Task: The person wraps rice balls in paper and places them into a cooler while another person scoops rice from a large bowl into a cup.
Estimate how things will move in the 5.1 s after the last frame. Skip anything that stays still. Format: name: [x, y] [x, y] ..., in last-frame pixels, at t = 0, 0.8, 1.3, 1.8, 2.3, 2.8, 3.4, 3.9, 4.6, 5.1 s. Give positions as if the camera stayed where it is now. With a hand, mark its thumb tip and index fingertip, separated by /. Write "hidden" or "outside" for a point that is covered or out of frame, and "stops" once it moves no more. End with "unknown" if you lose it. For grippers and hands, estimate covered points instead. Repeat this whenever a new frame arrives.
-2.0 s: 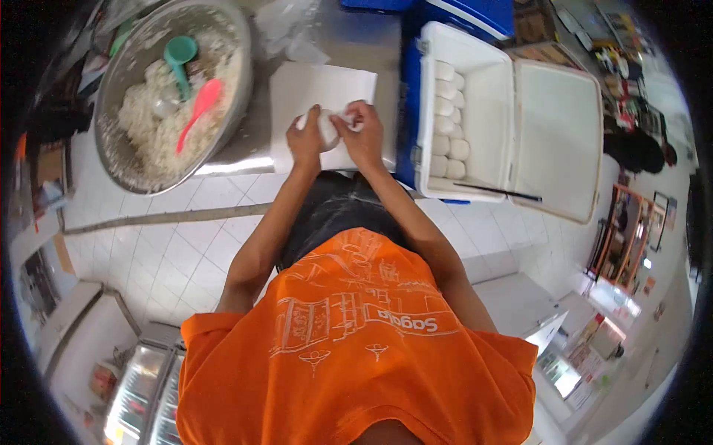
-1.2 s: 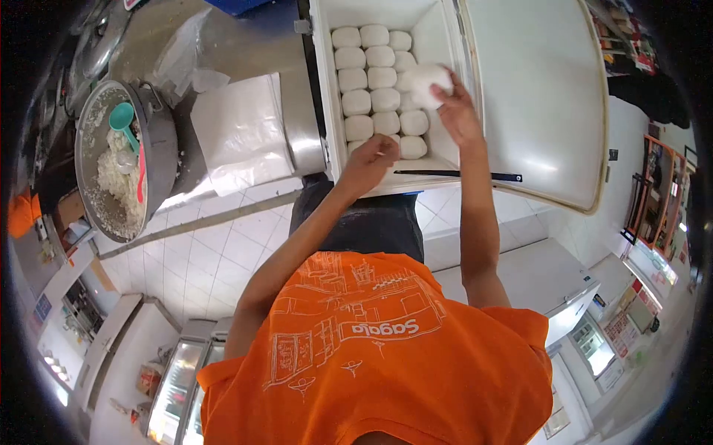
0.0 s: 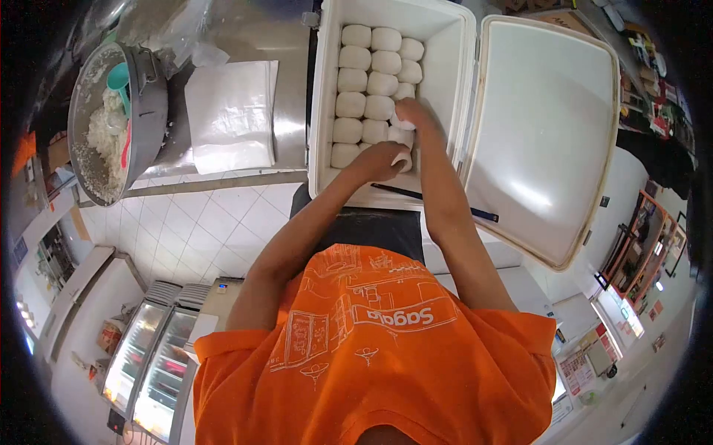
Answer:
pink rice paddle: [126, 147] [126, 147] [126, 147] [126, 147] [123, 129] [78, 149] [78, 159] [57, 198] stops
left hand: [400, 160]/[405, 145] outside outside outside [128, 131]/[124, 125] [95, 133]/[97, 132] [81, 138]/[80, 132] [87, 183]/[86, 172] [146, 222]/[147, 219] [221, 423]/[229, 418]
right hand: [396, 111]/[401, 109] outside outside outside [138, 338]/[139, 328] [92, 160]/[90, 151] [113, 139]/[119, 131] [106, 151]/[105, 144] [148, 171]/[145, 166] [218, 247]/[219, 240]

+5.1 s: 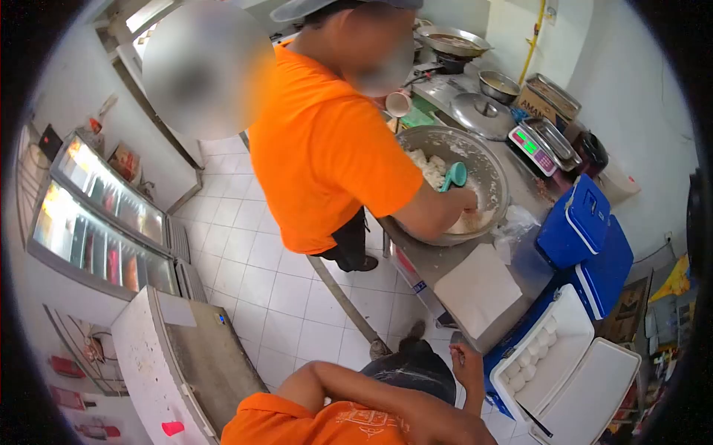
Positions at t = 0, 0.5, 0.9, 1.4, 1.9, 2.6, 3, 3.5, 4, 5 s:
left hand: outside outside outside outside outside outside outside [536, 368]/[540, 366] [444, 316]/[462, 299] [464, 307]/[465, 305]
right hand: [454, 347]/[454, 344] [470, 361]/[470, 357] [479, 373]/[479, 370] [481, 363]/[482, 359] [470, 374]/[471, 371] [493, 352]/[494, 348] [509, 342]/[508, 338] [502, 334]/[504, 327] [474, 337]/[484, 314] [485, 321]/[486, 319]

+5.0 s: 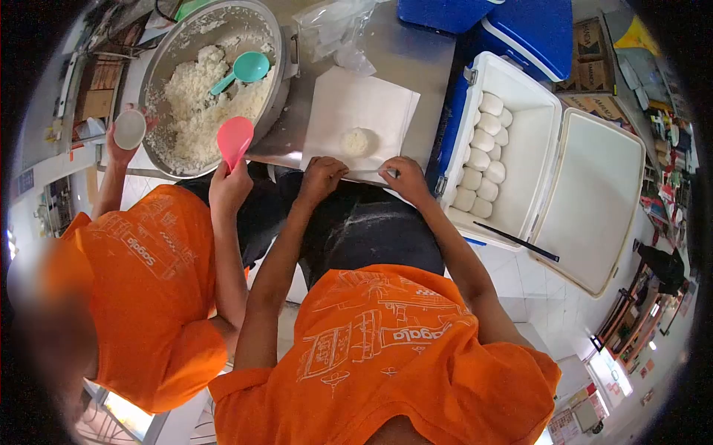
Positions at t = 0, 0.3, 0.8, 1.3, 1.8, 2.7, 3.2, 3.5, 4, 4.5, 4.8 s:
left hand: [345, 169]/[345, 165] [347, 165]/[346, 164] [349, 166]/[346, 161] [338, 166]/[341, 159] [342, 176]/[349, 168] [350, 173]/[356, 167] [349, 166]/[367, 158] [358, 107]/[357, 105] [325, 136]/[323, 133] [335, 113]/[330, 114] [344, 134]/[336, 118]
right hand: [380, 169]/[383, 164] [367, 167]/[369, 163] [364, 165]/[366, 162] [366, 166]/[368, 161] [375, 158]/[378, 154] [376, 170]/[380, 167] [378, 166]/[382, 163] [377, 168]/[380, 165] [378, 147]/[380, 145] [385, 130]/[384, 131] [383, 130]/[383, 131]

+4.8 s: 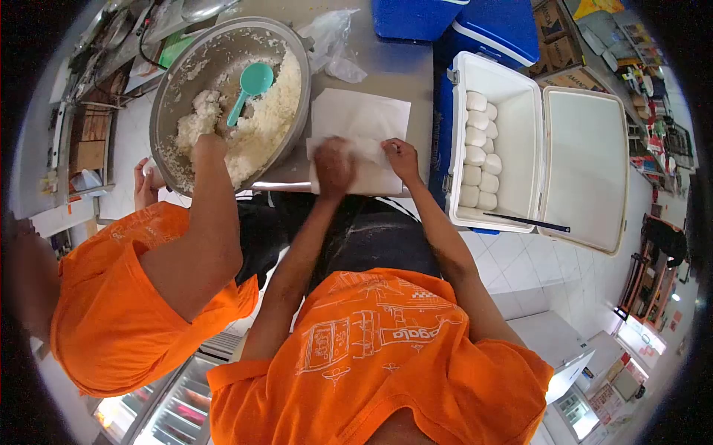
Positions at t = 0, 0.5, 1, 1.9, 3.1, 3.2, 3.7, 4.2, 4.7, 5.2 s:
white rice ball: [362, 150] [361, 154] [359, 148] [359, 152] [359, 158] [359, 161] [393, 155] [429, 146] [482, 134] [488, 146]
white wrapping paper sheet: [360, 133] [359, 135] [356, 135] [360, 153] [359, 159] [359, 163] [388, 156] [421, 145] [476, 134] [486, 147]
left hand: [349, 149]/[339, 135] [373, 173]/[368, 146] [364, 170]/[365, 148] [339, 147]/[335, 140] [344, 154]/[349, 148] [347, 159]/[353, 153] [381, 140]/[388, 145] [433, 126]/[425, 128] [450, 136]/[431, 124] [427, 154]/[427, 145]
right hand: [383, 141]/[384, 143] [391, 155]/[390, 162] [364, 106]/[362, 99] [379, 147]/[383, 141] [371, 159]/[363, 150] [371, 163]/[365, 152] [406, 158]/[405, 147] [437, 141]/[439, 130] [472, 140]/[492, 127] [488, 141]/[488, 136]

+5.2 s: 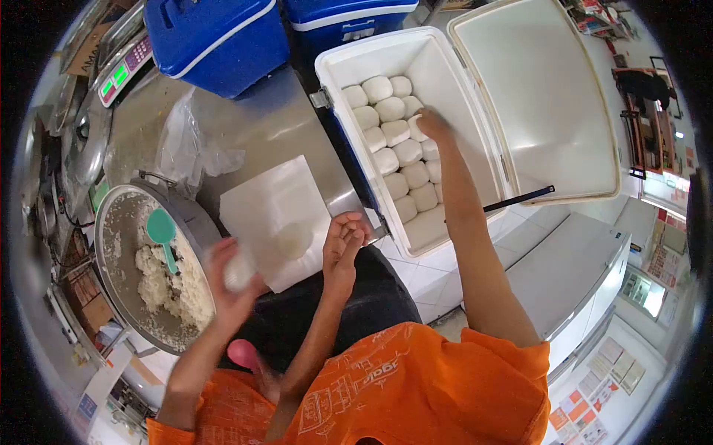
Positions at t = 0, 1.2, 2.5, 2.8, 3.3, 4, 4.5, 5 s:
white rice ball: [292, 240] [292, 240] [292, 240] [292, 240] [292, 240] [286, 236] [280, 232] [288, 244]
white wrapping paper sheet: [275, 219] [279, 223] [278, 227] [278, 225] [280, 214] [278, 215] [274, 212] [286, 239]
left hand: [335, 232]/[331, 221] [288, 275]/[287, 271] [295, 275]/[288, 273] [297, 275]/[289, 270] [257, 248]/[258, 247] [311, 259]/[295, 241] [291, 248]/[281, 231] [272, 263]/[267, 251]
right hand: [417, 119]/[415, 112] [314, 263]/[305, 256] [309, 271]/[306, 262] [306, 268]/[304, 263] [301, 229]/[308, 224] [298, 203]/[298, 197] [267, 195]/[263, 187] [293, 246]/[292, 242]

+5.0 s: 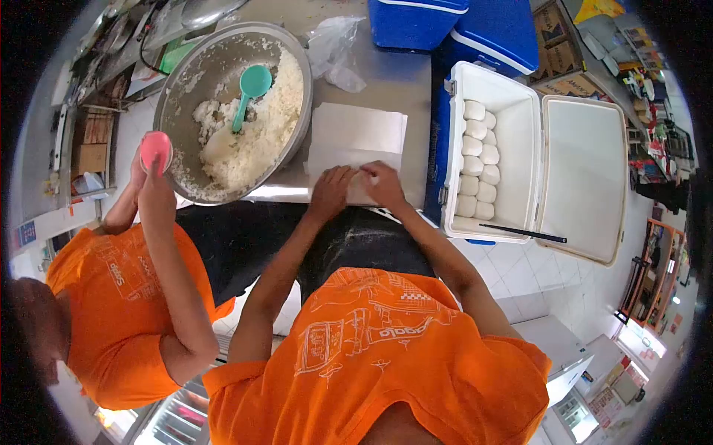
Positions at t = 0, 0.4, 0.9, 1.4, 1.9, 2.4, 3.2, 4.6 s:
white rice ball: [354, 171] [357, 161] [359, 164] [359, 164] [392, 189] [417, 227] [493, 167] hidden
white wrapping paper sheet: [354, 167] [357, 161] [359, 165] [359, 165] [392, 189] [418, 229] [496, 168] hidden
left hand: [335, 175]/[338, 163] [341, 160]/[340, 151] [337, 169]/[341, 158] [335, 169]/[339, 163] [336, 160]/[335, 143] [421, 208]/[420, 208] [482, 176]/[478, 169] [350, 213]/[344, 188]
right hand: [366, 171]/[367, 167] [376, 162]/[377, 153] [380, 159]/[375, 155] [375, 156]/[375, 149] [404, 181]/[400, 172] [435, 223]/[432, 215] [501, 170]/[498, 157] [451, 163]/[450, 151]

